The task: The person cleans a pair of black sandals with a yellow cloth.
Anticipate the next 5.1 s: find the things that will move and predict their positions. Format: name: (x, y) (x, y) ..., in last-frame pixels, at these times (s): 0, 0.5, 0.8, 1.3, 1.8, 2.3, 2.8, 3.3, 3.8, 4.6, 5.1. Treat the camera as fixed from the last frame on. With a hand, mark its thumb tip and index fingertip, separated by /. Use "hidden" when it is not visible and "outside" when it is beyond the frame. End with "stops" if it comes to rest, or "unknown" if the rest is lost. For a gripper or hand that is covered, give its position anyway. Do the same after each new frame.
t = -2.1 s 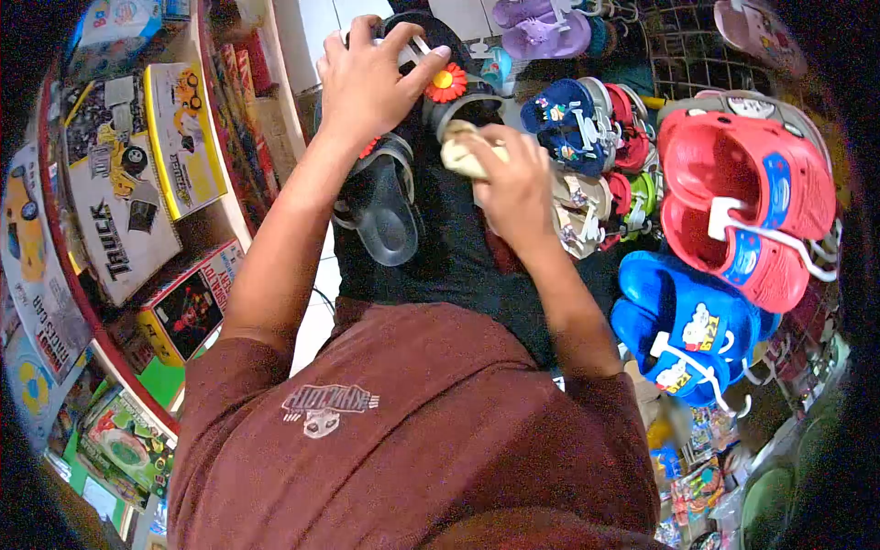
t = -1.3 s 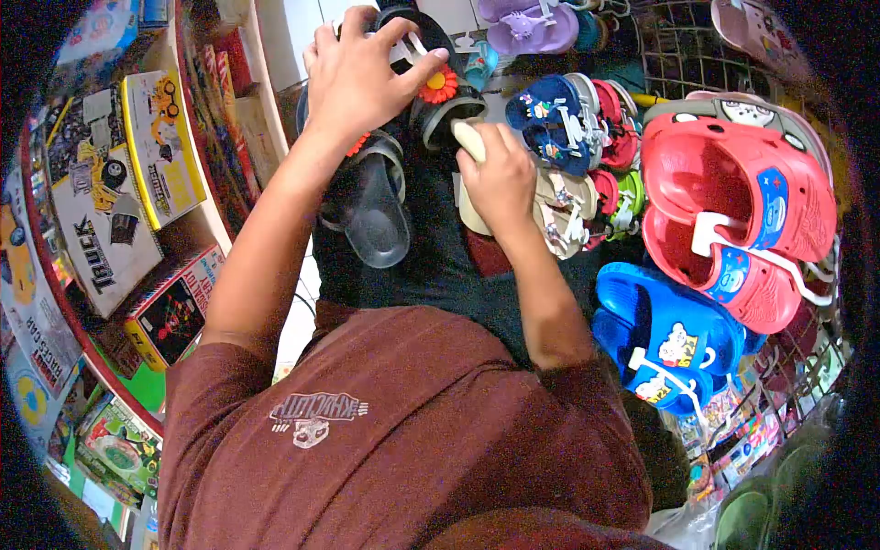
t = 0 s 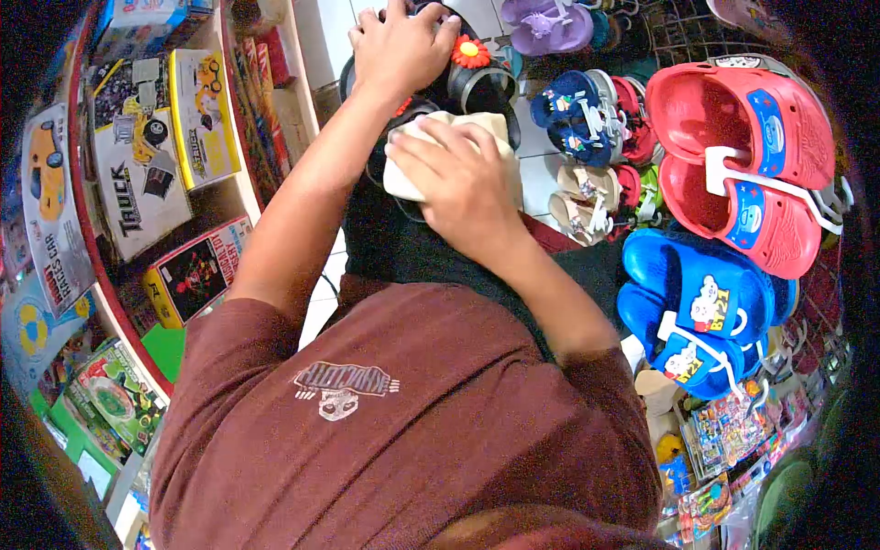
yellow cloth: (447, 154) (412, 179) (437, 178) (504, 119) (489, 128) (494, 115) (526, 211) (528, 203) (451, 162) (440, 168) (434, 169)
black sandal with orange flower: (392, 124) (399, 124) (406, 128) (407, 136) (407, 135) (410, 130) (414, 133) (418, 133) (401, 132) (399, 130) (419, 119)
left hand: (454, 21)/(435, 16) (453, 21)/(436, 15) (458, 27)/(440, 11) (456, 24)/(438, 9) (453, 28)/(440, 17) (461, 28)/(445, 17) (466, 33)/(450, 19) (468, 33)/(454, 21) (462, 28)/(445, 19) (454, 32)/(439, 22) (462, 31)/(450, 23)
right hand: (426, 181)/(396, 148) (418, 188)/(400, 158) (428, 221)/(400, 189) (523, 99)/(527, 65) (468, 155)/(465, 106) (469, 119)/(475, 84) (510, 150)/(503, 136) (511, 149)/(503, 145) (445, 196)/(418, 149) (431, 206)/(400, 161) (431, 196)/(400, 154)

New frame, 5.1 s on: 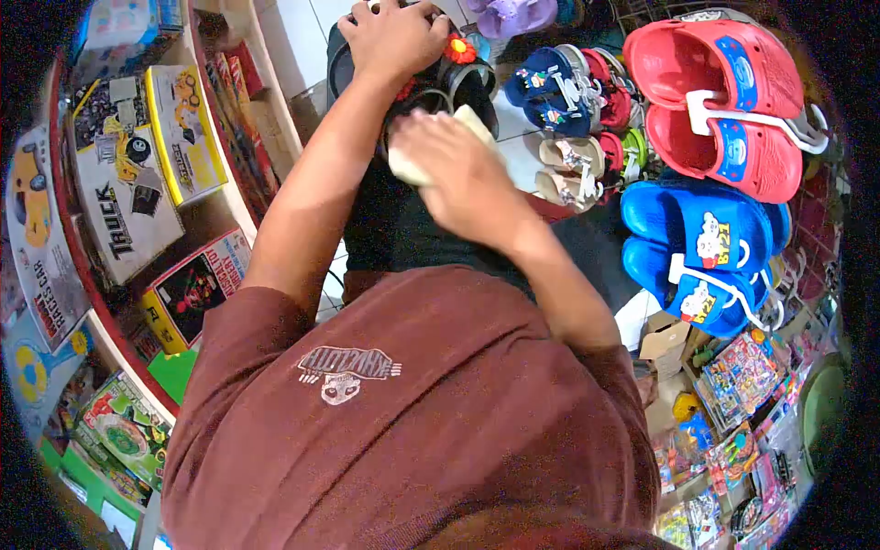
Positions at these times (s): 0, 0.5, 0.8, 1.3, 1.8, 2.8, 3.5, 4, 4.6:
yellow cloth: (433, 146) (513, 199) (435, 168) (435, 221) (453, 226) (508, 195) (536, 175) (534, 167) (544, 172)
black sandal with orange flower: (407, 104) (380, 133) (360, 141) (346, 148) (379, 134) (403, 127) (494, 83) (508, 85) (504, 102)
black sandal with orange flower: (466, 71) (448, 81) (436, 80) (426, 71) (431, 63) (453, 57) (418, 69) (436, 77) hidden
white plastic sandal hanger: hidden hidden (388, 29) (368, 27) (374, 28) (374, 53) (427, 49) (459, 35) hidden
left hand: (441, 16)/(426, 11) (414, 14)/(409, 14) (385, 10)/(382, 17) (362, 13)/(363, 10) (379, 16)/(369, 13) (386, 21)/(376, 25) (425, 40)/(418, 37) (430, 52)/(452, 33) (526, 111)/(539, 48)
right hand: (433, 173)/(398, 134) (523, 172)/(505, 152) (421, 168)/(411, 125) (433, 224)/(414, 209) (439, 181)/(456, 177) (484, 144)/(481, 123) (545, 119)/(536, 119) (548, 115)/(541, 115) (542, 108)/(540, 110)

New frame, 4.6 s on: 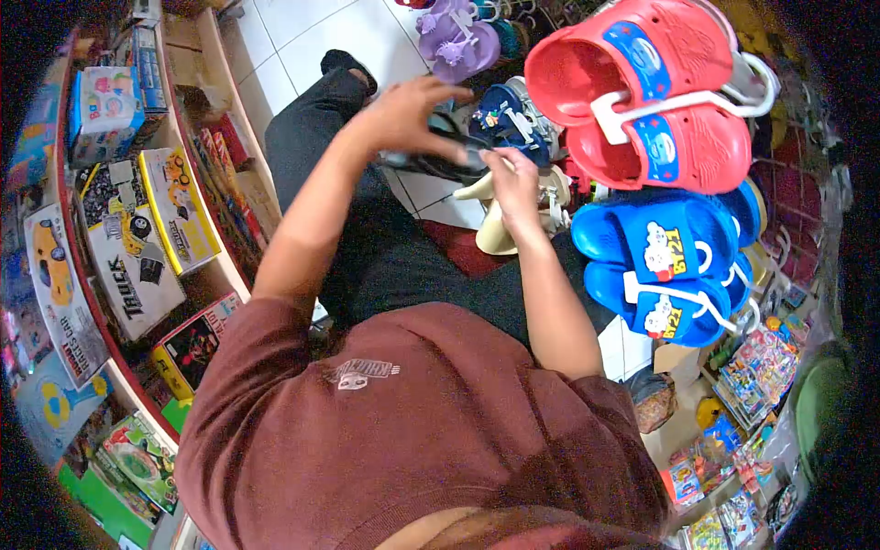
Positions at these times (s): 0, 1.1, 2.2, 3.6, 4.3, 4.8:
yellow cloth: (495, 213) (497, 182) (489, 157) (513, 180) (502, 184) (512, 161)
black sandal with orange flower: (443, 154) (442, 170) (467, 143) (484, 157) (484, 163) (469, 177)
left hand: (460, 161)/(467, 94) (422, 189)/(464, 130) (478, 159)/(475, 123) (498, 144)/(489, 121) (511, 162)/(502, 129) (501, 166)/(495, 133)
right hand: (482, 152)/(484, 153) (513, 175)/(507, 137) (502, 138)/(488, 135) (500, 144)/(514, 119) (530, 135)/(519, 124) (509, 145)/(517, 123)

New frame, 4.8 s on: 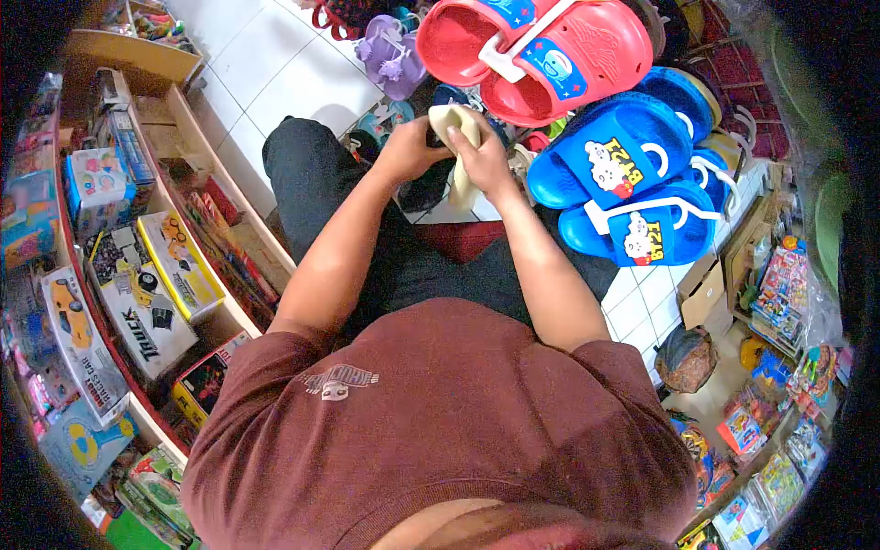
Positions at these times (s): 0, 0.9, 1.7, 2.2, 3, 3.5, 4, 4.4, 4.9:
yellow cloth: (458, 144) (474, 163) (428, 146) (457, 164) (456, 146) (469, 150) (464, 165) (465, 210) (453, 224)
black sandal with orange flower: (426, 172) (442, 145) (411, 148) (412, 159) (432, 176) (434, 179) (430, 182) (401, 235) (402, 236)
left hand: (452, 153)/(440, 126) (455, 137)/(436, 118) (394, 108)/(393, 114) (371, 101)/(400, 112) (419, 106)/(421, 118) (434, 110)/(432, 125) (412, 108)/(409, 114) (405, 159)/(403, 155) (388, 154)/(414, 167)
right hand: (449, 130)/(453, 109) (468, 128)/(464, 125) (424, 190)/(429, 130) (430, 150)/(425, 134) (435, 141)/(440, 105) (449, 136)/(452, 111) (449, 180)/(449, 133) (436, 196)/(429, 148) (427, 186)/(424, 148)

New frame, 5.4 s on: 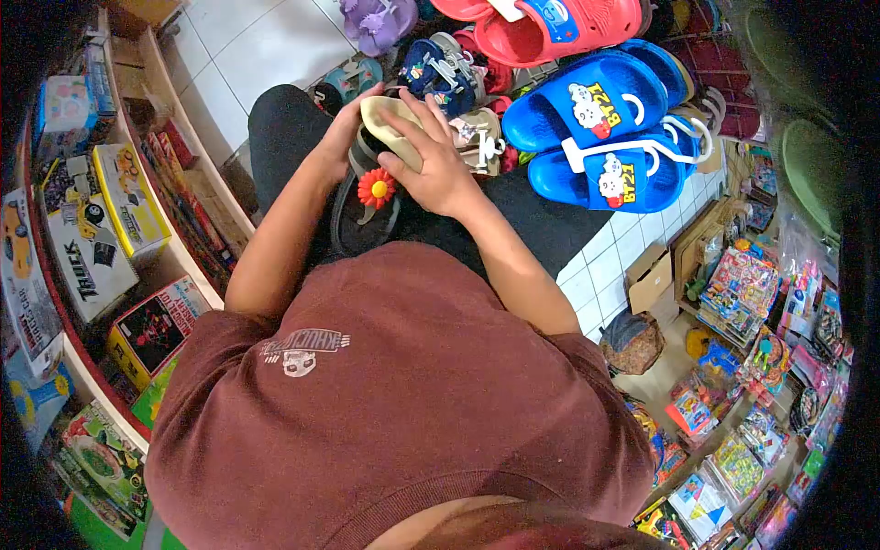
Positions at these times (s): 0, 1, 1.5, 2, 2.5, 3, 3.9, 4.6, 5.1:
yellow cloth: (393, 131) (433, 129) (442, 147) (442, 152) (437, 151) (412, 121) (396, 131) (408, 138) (405, 93)
black sandal with orange flower: (369, 186) (384, 182) (380, 184) (384, 180) (383, 183) (388, 189) (403, 193) (404, 199) (402, 181)
left hand: (376, 83)/(404, 104) (389, 92)/(411, 106) (396, 96)/(416, 113) (396, 97)/(418, 112) (396, 100)/(417, 118) (381, 83)/(421, 98) (382, 89)/(403, 99) (390, 99)/(409, 110) (386, 91)/(405, 99)
right hand: (384, 156)/(386, 111) (410, 119)/(416, 105) (413, 138)/(412, 125) (418, 135)/(419, 123) (407, 139)/(409, 127) (409, 129)/(392, 117) (392, 150)/(364, 121) (406, 169)/(392, 133) (402, 109)/(411, 78)

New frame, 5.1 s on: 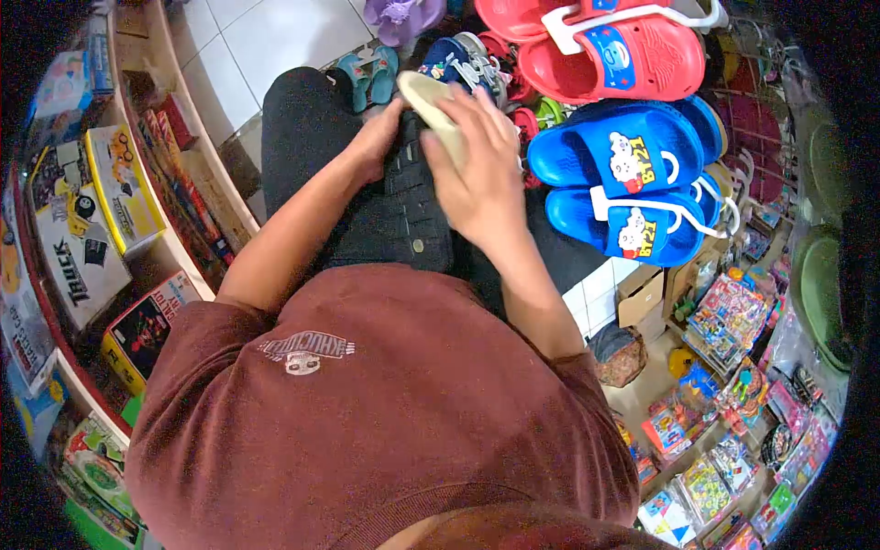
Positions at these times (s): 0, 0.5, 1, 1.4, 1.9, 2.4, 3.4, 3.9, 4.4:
yellow cloth: (437, 117) (431, 211) (427, 134) (404, 213) (425, 122) (430, 223) (364, 176) (363, 172) (394, 100)
black sandal with orange flower: (415, 195) (412, 200) (428, 215) (422, 184) (429, 207) (422, 179) (342, 232) (348, 217) (360, 191)
left hand: (409, 98)/(427, 107) (417, 112)/(429, 124) (417, 107)/(438, 113) (418, 107)/(438, 135) (392, 85)/(432, 103) (412, 120)/(443, 129) (394, 91)/(410, 98) (384, 131)/(419, 108) (408, 82)/(413, 85)
right hand: (432, 135)/(445, 99) (426, 248)/(421, 202) (406, 160)/(423, 101) (413, 247)/(395, 205) (423, 149)/(423, 103) (440, 266)/(418, 225) (369, 237)/(337, 202) (386, 200)/(357, 178) (404, 115)/(405, 71)

